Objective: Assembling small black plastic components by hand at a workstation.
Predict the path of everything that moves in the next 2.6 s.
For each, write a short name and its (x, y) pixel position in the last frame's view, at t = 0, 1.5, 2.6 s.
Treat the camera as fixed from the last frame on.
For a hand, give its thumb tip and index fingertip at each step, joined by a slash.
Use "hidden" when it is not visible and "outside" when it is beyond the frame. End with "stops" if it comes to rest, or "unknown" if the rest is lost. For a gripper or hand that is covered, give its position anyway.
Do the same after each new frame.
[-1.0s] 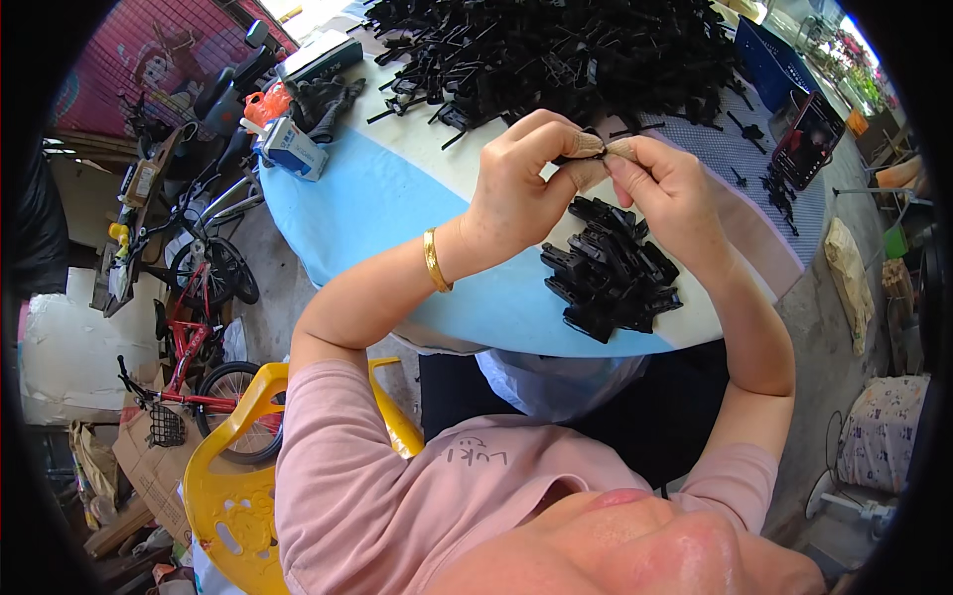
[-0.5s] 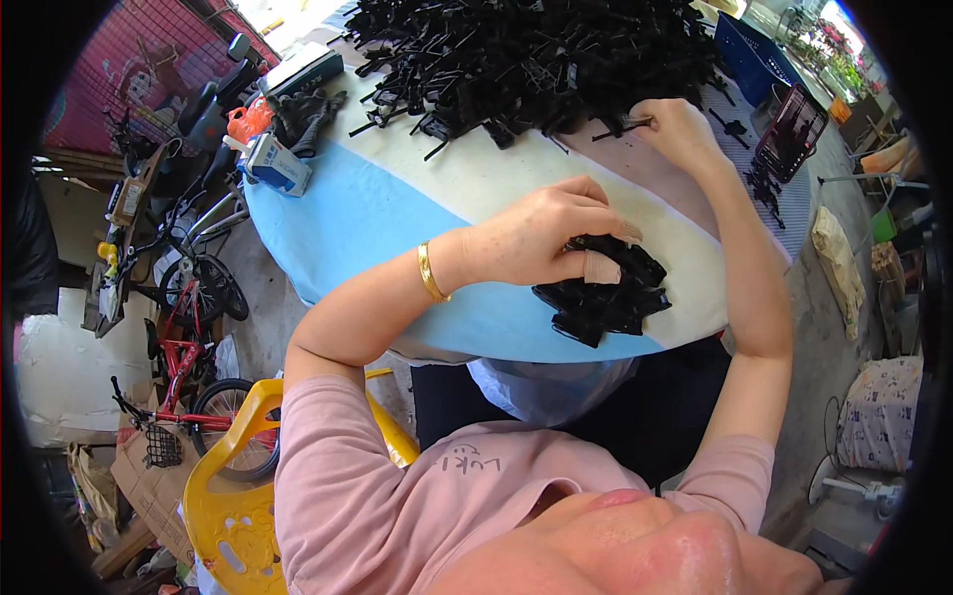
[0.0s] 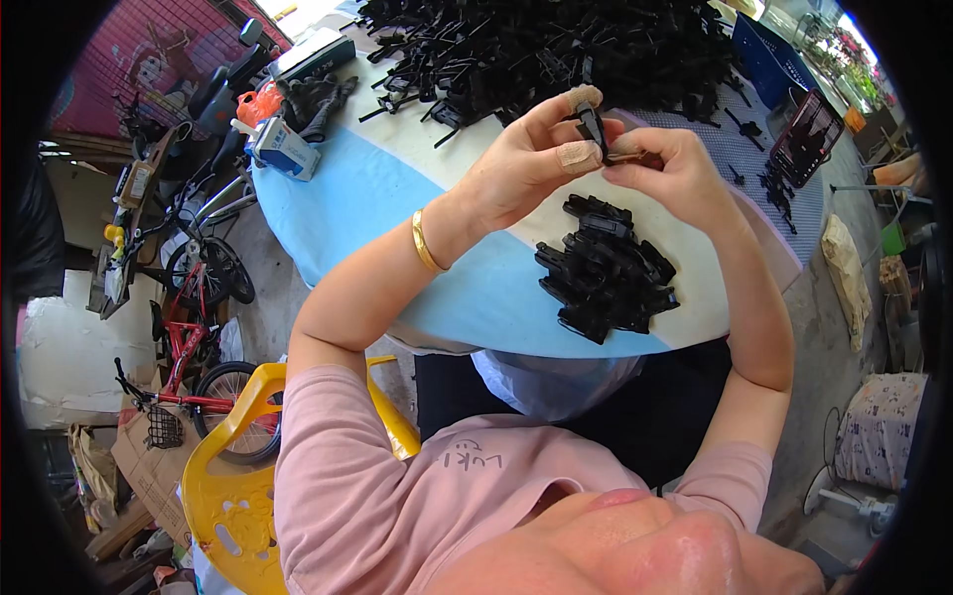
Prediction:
black plastic component: hidden (615, 149) (586, 155)
small metal trimming tool: (625, 156) (659, 194) hidden
left hand: (591, 147)/(599, 101) (586, 188)/(600, 118) (593, 170)/(593, 145)
right hand: (612, 172)/(609, 162) (635, 151)/(627, 130) (609, 165)/(607, 171)

